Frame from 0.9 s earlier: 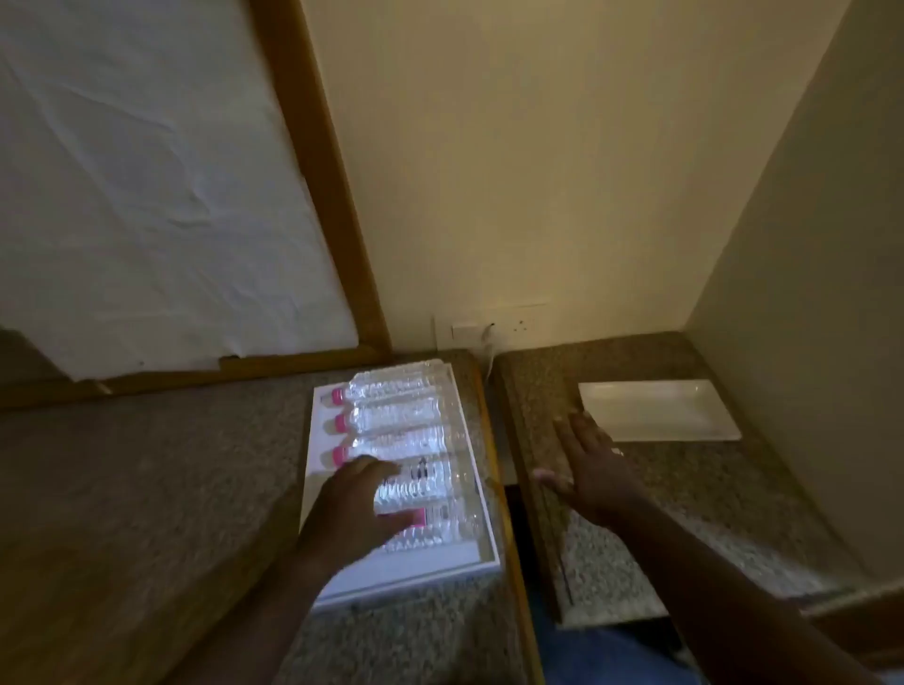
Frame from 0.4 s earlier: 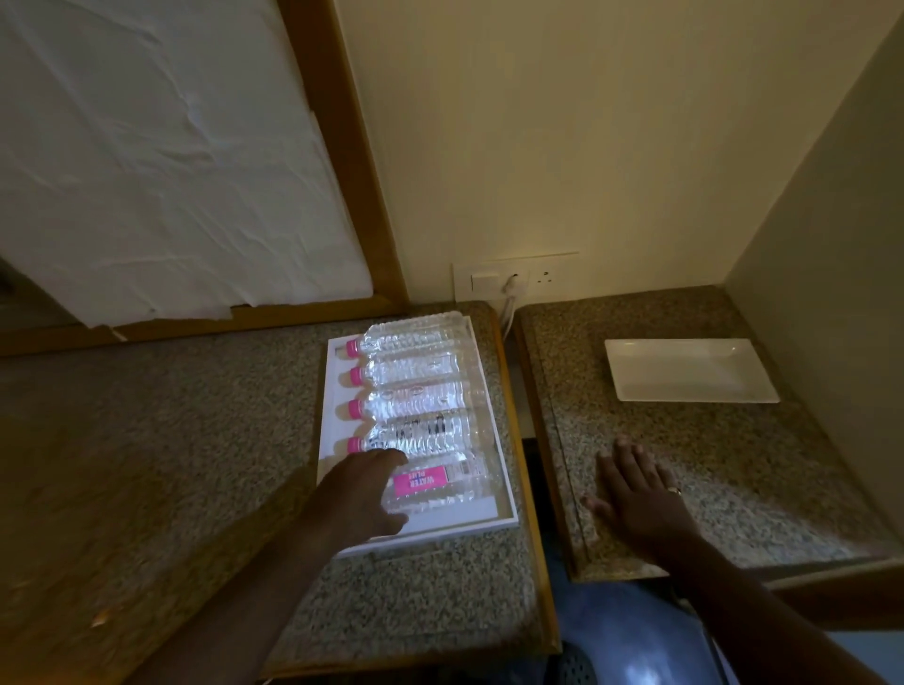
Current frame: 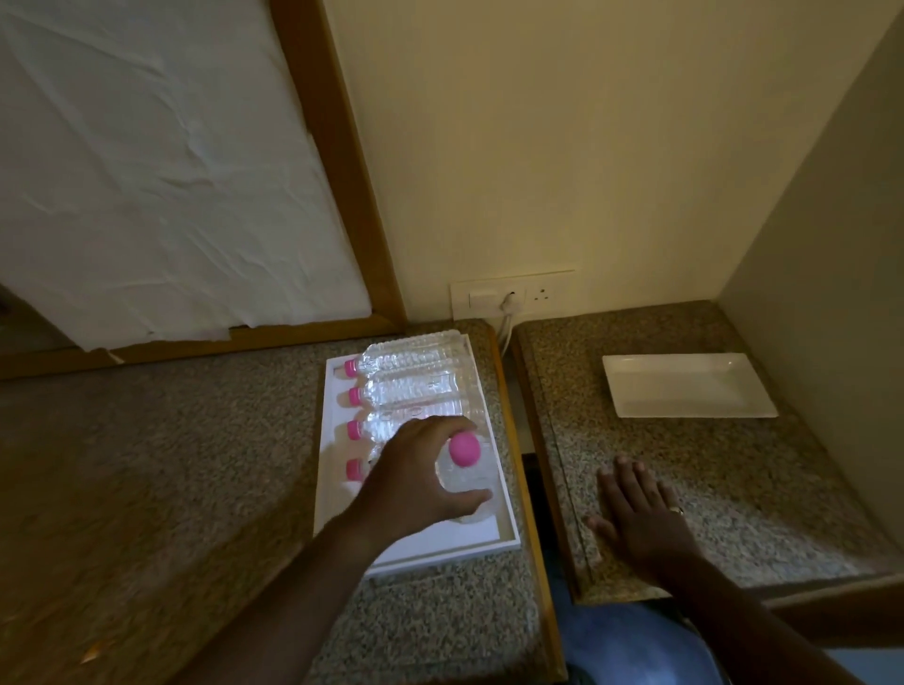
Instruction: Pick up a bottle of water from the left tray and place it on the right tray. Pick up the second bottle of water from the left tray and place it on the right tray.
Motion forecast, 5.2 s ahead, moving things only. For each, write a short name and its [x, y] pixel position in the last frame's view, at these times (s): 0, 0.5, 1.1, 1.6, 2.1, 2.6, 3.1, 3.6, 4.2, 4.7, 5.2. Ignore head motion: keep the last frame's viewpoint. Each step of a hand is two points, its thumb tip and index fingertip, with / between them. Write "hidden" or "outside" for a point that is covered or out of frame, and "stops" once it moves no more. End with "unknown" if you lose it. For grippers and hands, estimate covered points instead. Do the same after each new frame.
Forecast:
clear water bottle with pink cap: [466, 477] [477, 471] [725, 343] [758, 350] stops
clear water bottle with pink cap: [381, 462] [381, 462] [381, 462] [381, 462] [381, 462] [381, 462] [422, 484] [437, 455] [470, 435] [657, 345] [708, 350]
left hand: [494, 500]/[478, 427] [509, 486]/[476, 432] [757, 368]/[725, 314] [786, 371]/[754, 325] [691, 387]/[656, 343] [478, 476]/[438, 432] [408, 528]/[388, 467] [438, 484]/[410, 409] [505, 444]/[470, 396] [696, 360]/[657, 318] [739, 368]/[718, 322]
right hand: [596, 512]/[612, 466] [594, 511]/[607, 474] [697, 484]/[707, 455] [698, 484]/[715, 451] [702, 482]/[718, 447] [595, 501]/[597, 469] [591, 498]/[597, 470] [591, 495]/[595, 469] [596, 498]/[604, 467] [683, 486]/[694, 455] [700, 481]/[713, 453]

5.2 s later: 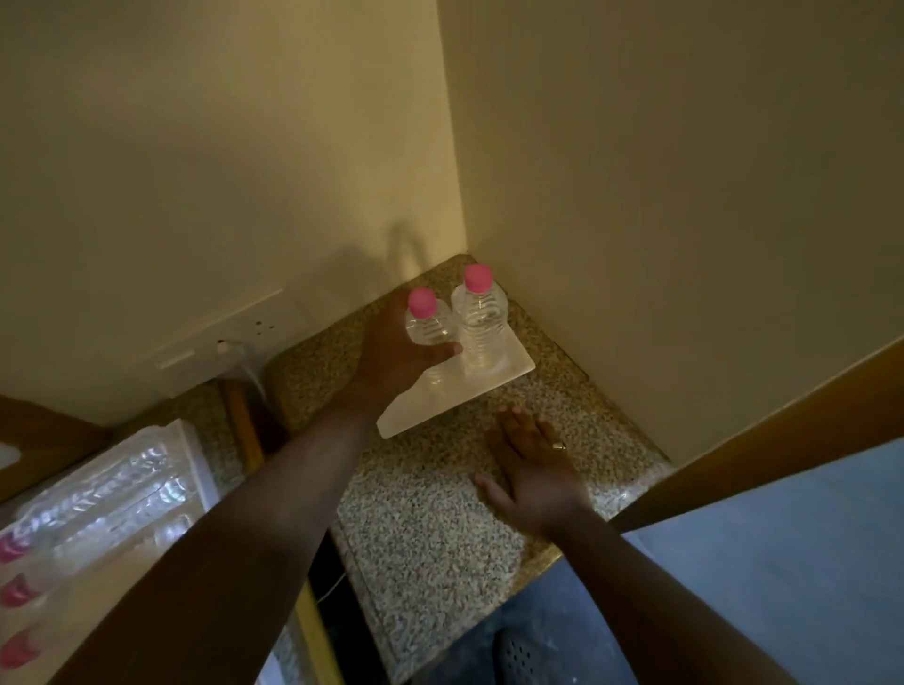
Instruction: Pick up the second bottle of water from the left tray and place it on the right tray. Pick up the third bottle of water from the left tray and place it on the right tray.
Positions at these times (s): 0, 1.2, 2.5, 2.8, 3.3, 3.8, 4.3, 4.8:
clear water bottle with pink cap: [99, 583] [99, 583] outside outside [96, 658] [273, 427] [375, 356] [382, 361]
left hand: [461, 349]/[428, 302] [159, 635]/[106, 557] outside outside/[55, 632] [158, 650]/[96, 580] [306, 428]/[259, 381] [408, 367]/[370, 322] [403, 391]/[358, 333]
right hand: [480, 474]/[492, 429] [351, 583]/[376, 528] [334, 600]/[371, 526] [343, 592]/[370, 524] [349, 591]/[376, 528] [417, 525]/[435, 469] [420, 521]/[436, 461] [422, 519]/[437, 457]

